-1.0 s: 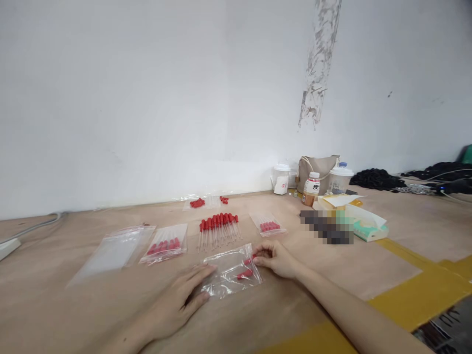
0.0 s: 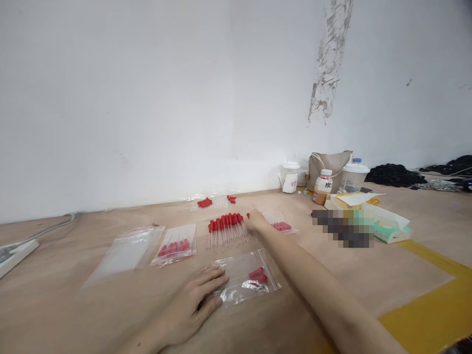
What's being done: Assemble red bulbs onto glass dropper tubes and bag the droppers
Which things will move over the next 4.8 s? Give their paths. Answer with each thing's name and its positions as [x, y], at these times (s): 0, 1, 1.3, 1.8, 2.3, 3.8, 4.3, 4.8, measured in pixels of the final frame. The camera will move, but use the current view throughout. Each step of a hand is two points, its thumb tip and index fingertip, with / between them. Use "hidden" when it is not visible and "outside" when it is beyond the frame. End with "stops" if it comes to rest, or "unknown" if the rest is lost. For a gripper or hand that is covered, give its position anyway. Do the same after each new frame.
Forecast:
red-bulb glass dropper: [249, 222] [259, 262] [247, 272] [244, 271] [244, 271] hidden hidden hidden
red-bulb glass dropper: hidden hidden hidden hidden [244, 224] [249, 267] hidden hidden
right hand: [244, 221]/[243, 217] [267, 255]/[268, 254] [261, 265]/[263, 265] [261, 233]/[259, 233] [243, 225]/[242, 225] [263, 258]/[261, 252] [261, 232]/[261, 230] [243, 226]/[245, 216]

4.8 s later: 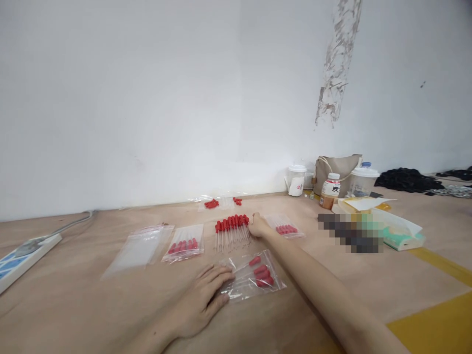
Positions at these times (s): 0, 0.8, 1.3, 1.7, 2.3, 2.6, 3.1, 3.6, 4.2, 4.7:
clear zip bag: [251, 275] [252, 276] [254, 276] [253, 275] [254, 278] [258, 270] [292, 226] [297, 229] [301, 229] [301, 229]
red-bulb glass dropper: [251, 225] [281, 247] [271, 256] [257, 266] [253, 269] hidden hidden hidden hidden hidden
left hand: [229, 295]/[239, 279] [228, 293]/[239, 277] [228, 295]/[240, 276] [228, 295]/[239, 272] [230, 296]/[242, 279] [228, 294]/[238, 269] [205, 267]/[205, 245] [178, 259]/[183, 241] [181, 252]/[183, 248] [173, 245]/[174, 241]
right hand: [249, 227]/[251, 217] [280, 241]/[287, 234] [277, 251]/[280, 248] [271, 260]/[270, 252] [268, 260]/[273, 260] [272, 250]/[276, 255] [310, 222]/[312, 223] [310, 226]/[314, 223] [262, 224]/[264, 218] [263, 226]/[264, 219]

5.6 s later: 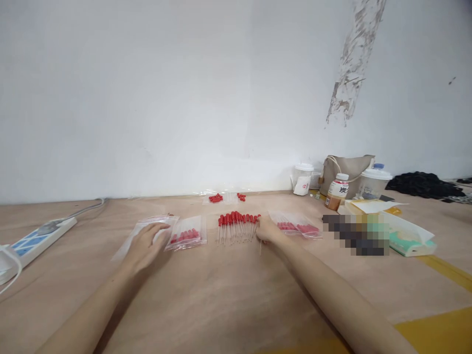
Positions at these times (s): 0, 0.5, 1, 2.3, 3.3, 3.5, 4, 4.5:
clear zip bag: [144, 236] [150, 230] [153, 218] [243, 264] stops
red-bulb glass dropper: [260, 238] [269, 239] [279, 247] [257, 259] [249, 268] stops
left hand: [167, 232]/[168, 230] [147, 236]/[147, 236] [152, 226]/[157, 219] [229, 276]/[234, 254] [224, 283]/[232, 266] [224, 283]/[233, 267] stops
right hand: [259, 229]/[256, 226] [269, 231]/[264, 223] [277, 234]/[274, 227] [267, 255]/[270, 252] [264, 259]/[267, 267] [268, 247]/[265, 261] [267, 228]/[266, 229] [271, 228]/[266, 225]

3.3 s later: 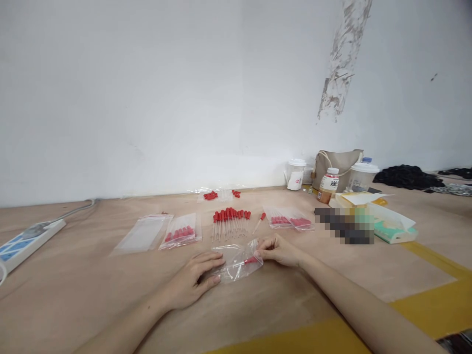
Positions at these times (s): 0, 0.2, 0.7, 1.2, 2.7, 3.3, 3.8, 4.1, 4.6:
red-bulb glass dropper: [260, 221] [260, 221] [257, 224] [261, 225] [246, 253] [242, 258] stops
right hand: [258, 253]/[261, 260] [262, 241]/[259, 255] [261, 223]/[260, 224] [264, 223]/[259, 221] [252, 255]/[254, 252] [260, 260]/[258, 252] [258, 243]/[260, 243] [251, 215]/[253, 219] [251, 210]/[252, 212]

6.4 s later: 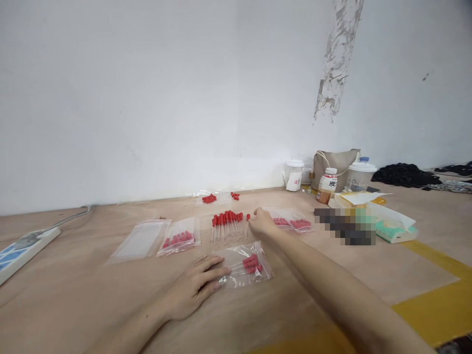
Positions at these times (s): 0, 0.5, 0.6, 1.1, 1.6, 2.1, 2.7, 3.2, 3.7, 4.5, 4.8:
red-bulb glass dropper: [248, 224] [263, 219] [273, 225] [266, 245] [242, 256] [241, 258] hidden hidden hidden hidden hidden
red-bulb glass dropper: hidden hidden hidden hidden hidden hidden hidden [246, 225] [250, 219] [274, 238] [273, 243]
right hand: [252, 221]/[253, 218] [263, 216]/[263, 206] [272, 218]/[274, 209] [268, 240]/[274, 233] [258, 255]/[257, 254] [259, 267]/[262, 265] [261, 254]/[263, 257] [246, 222]/[247, 216] [248, 217]/[248, 206] [277, 230]/[283, 228] [272, 236]/[279, 233]

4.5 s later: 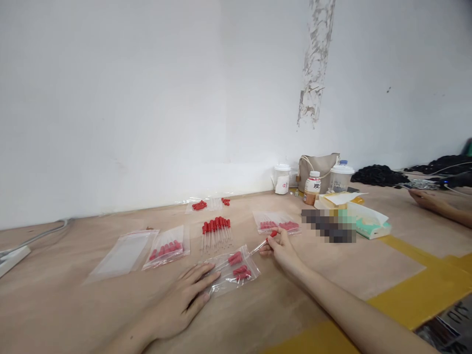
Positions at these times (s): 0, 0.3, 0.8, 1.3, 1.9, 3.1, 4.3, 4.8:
clear zip bag: [232, 270] [232, 271] [233, 270] [233, 271] [236, 271] [278, 226] stops
clear zip bag: [124, 254] [124, 254] [124, 254] [124, 254] [124, 254] hidden [227, 275] [227, 273]
red-bulb glass dropper: [264, 243] [262, 248] [245, 260] [234, 265] hidden hidden hidden hidden
red-bulb glass dropper: hidden hidden hidden hidden hidden [228, 232] [263, 242] [243, 264]
right hand: [266, 235]/[272, 232] [262, 241]/[269, 237] [249, 259]/[252, 257] [250, 249]/[249, 259] [247, 254]/[257, 258] [251, 240]/[251, 234] [260, 235]/[268, 222] [254, 249]/[256, 250]

